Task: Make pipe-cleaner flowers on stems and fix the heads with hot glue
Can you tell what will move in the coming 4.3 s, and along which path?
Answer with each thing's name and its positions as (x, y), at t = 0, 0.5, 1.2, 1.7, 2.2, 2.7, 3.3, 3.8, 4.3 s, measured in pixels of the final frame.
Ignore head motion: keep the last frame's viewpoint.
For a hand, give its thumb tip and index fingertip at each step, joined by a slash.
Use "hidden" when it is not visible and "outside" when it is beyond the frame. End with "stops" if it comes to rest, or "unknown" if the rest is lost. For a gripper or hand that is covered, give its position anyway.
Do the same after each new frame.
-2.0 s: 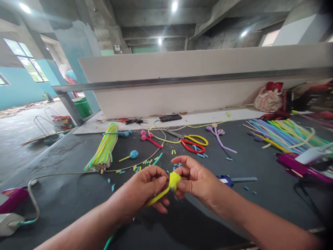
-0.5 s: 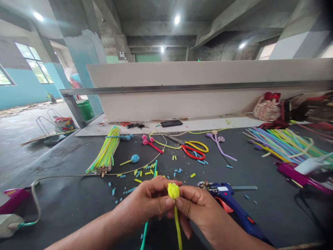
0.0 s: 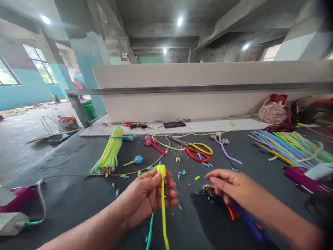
yellow pipe-cleaner flower: (162, 172) (165, 175) (126, 137) (149, 155) (150, 159) (149, 162) (159, 184) (158, 194) (158, 191)
scissors with red and yellow handles: (189, 148) (189, 148) (189, 148) (189, 146) (210, 135) (203, 161) (193, 195) (196, 196) (198, 198)
left hand: (162, 173)/(170, 175) (165, 178)/(174, 184) (128, 142)/(127, 146) (147, 157)/(157, 159) (148, 160)/(155, 167) (148, 166)/(154, 167) (157, 186)/(157, 200) (154, 202)/(154, 218) (154, 190)/(164, 203)
right hand: (208, 177)/(204, 179) (237, 191)/(253, 210) (204, 158)/(202, 157) (194, 148)/(194, 146) (210, 151)/(203, 146) unknown

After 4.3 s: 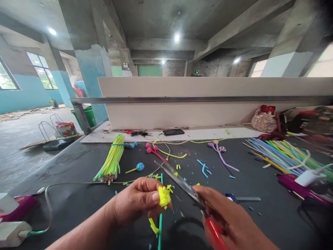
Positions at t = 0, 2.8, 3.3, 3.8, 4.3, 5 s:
yellow pipe-cleaner flower: (164, 197) hidden (155, 164) (174, 178) (178, 181) (174, 189)
scissors with red and yellow handles: (200, 203) hidden (190, 165) stops

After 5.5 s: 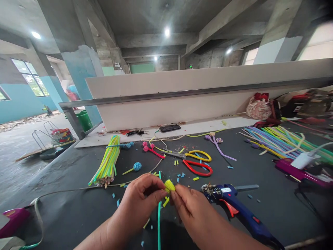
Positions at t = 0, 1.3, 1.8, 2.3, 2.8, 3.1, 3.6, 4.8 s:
left hand: (164, 191)/(163, 193) (161, 188)/(162, 197) (161, 189)/(163, 191) (163, 191)/(163, 196) (168, 195)/(165, 207) (167, 191)/(164, 202) (166, 192)/(161, 200) (162, 195)/(160, 198)
right hand: (170, 191)/(176, 207) (167, 191)/(169, 214) (168, 185)/(171, 206) (167, 190)/(169, 211) (169, 191)/(173, 212) (168, 190)/(172, 211) (168, 193)/(173, 216) (170, 196)/(174, 216)

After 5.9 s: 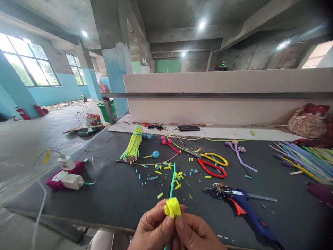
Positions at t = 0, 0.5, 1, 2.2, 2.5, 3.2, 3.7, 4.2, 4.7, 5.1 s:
yellow pipe-cleaner flower: (172, 207) (163, 229) (152, 224) (167, 234) (165, 234) (164, 235) (164, 234) (163, 233) (164, 235) (164, 235)

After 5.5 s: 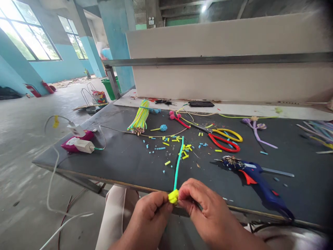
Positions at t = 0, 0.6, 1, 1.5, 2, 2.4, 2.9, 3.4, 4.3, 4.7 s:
yellow pipe-cleaner flower: (174, 197) (173, 197) (174, 198) (174, 199) (175, 205) (169, 194) (169, 202) (170, 195) (173, 198) (171, 201)
left hand: (170, 202)/(166, 219) (175, 202)/(170, 216) (174, 203)/(174, 215) (176, 202)/(173, 217) (176, 206)/(169, 221) (169, 201)/(172, 202) (167, 204)/(170, 212) (170, 200)/(171, 211) (173, 204)/(173, 217) (172, 206)/(172, 219)
right hand: (183, 197)/(183, 206) (186, 186)/(185, 194) (186, 196)/(185, 203) (185, 201)/(183, 210) (182, 203)/(183, 210) (174, 200)/(176, 204) (170, 202)/(174, 208) (177, 199)/(178, 205) (185, 204)/(181, 212) (180, 207)/(182, 214)

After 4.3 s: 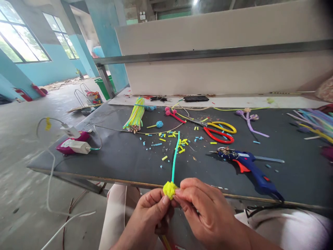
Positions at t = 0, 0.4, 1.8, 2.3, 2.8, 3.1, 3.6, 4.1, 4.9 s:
yellow pipe-cleaner flower: (170, 190) (168, 193) (168, 200) (170, 214) (165, 184) (178, 195) (168, 200) (169, 192) (169, 198)
left hand: (170, 196)/(171, 208) (169, 197)/(170, 210) (166, 208)/(167, 222) (168, 215)/(169, 231) (159, 195)/(168, 195) (165, 205)/(179, 200) (162, 201)/(162, 204) (165, 199)/(164, 202) (159, 198)/(166, 200)
right hand: (182, 195)/(177, 202) (177, 197)/(178, 204) (181, 202)/(175, 208) (180, 214)/(177, 227) (171, 191)/(161, 180) (170, 204)/(161, 194) (167, 205)/(160, 201) (166, 196)/(167, 209) (165, 198)/(176, 225)

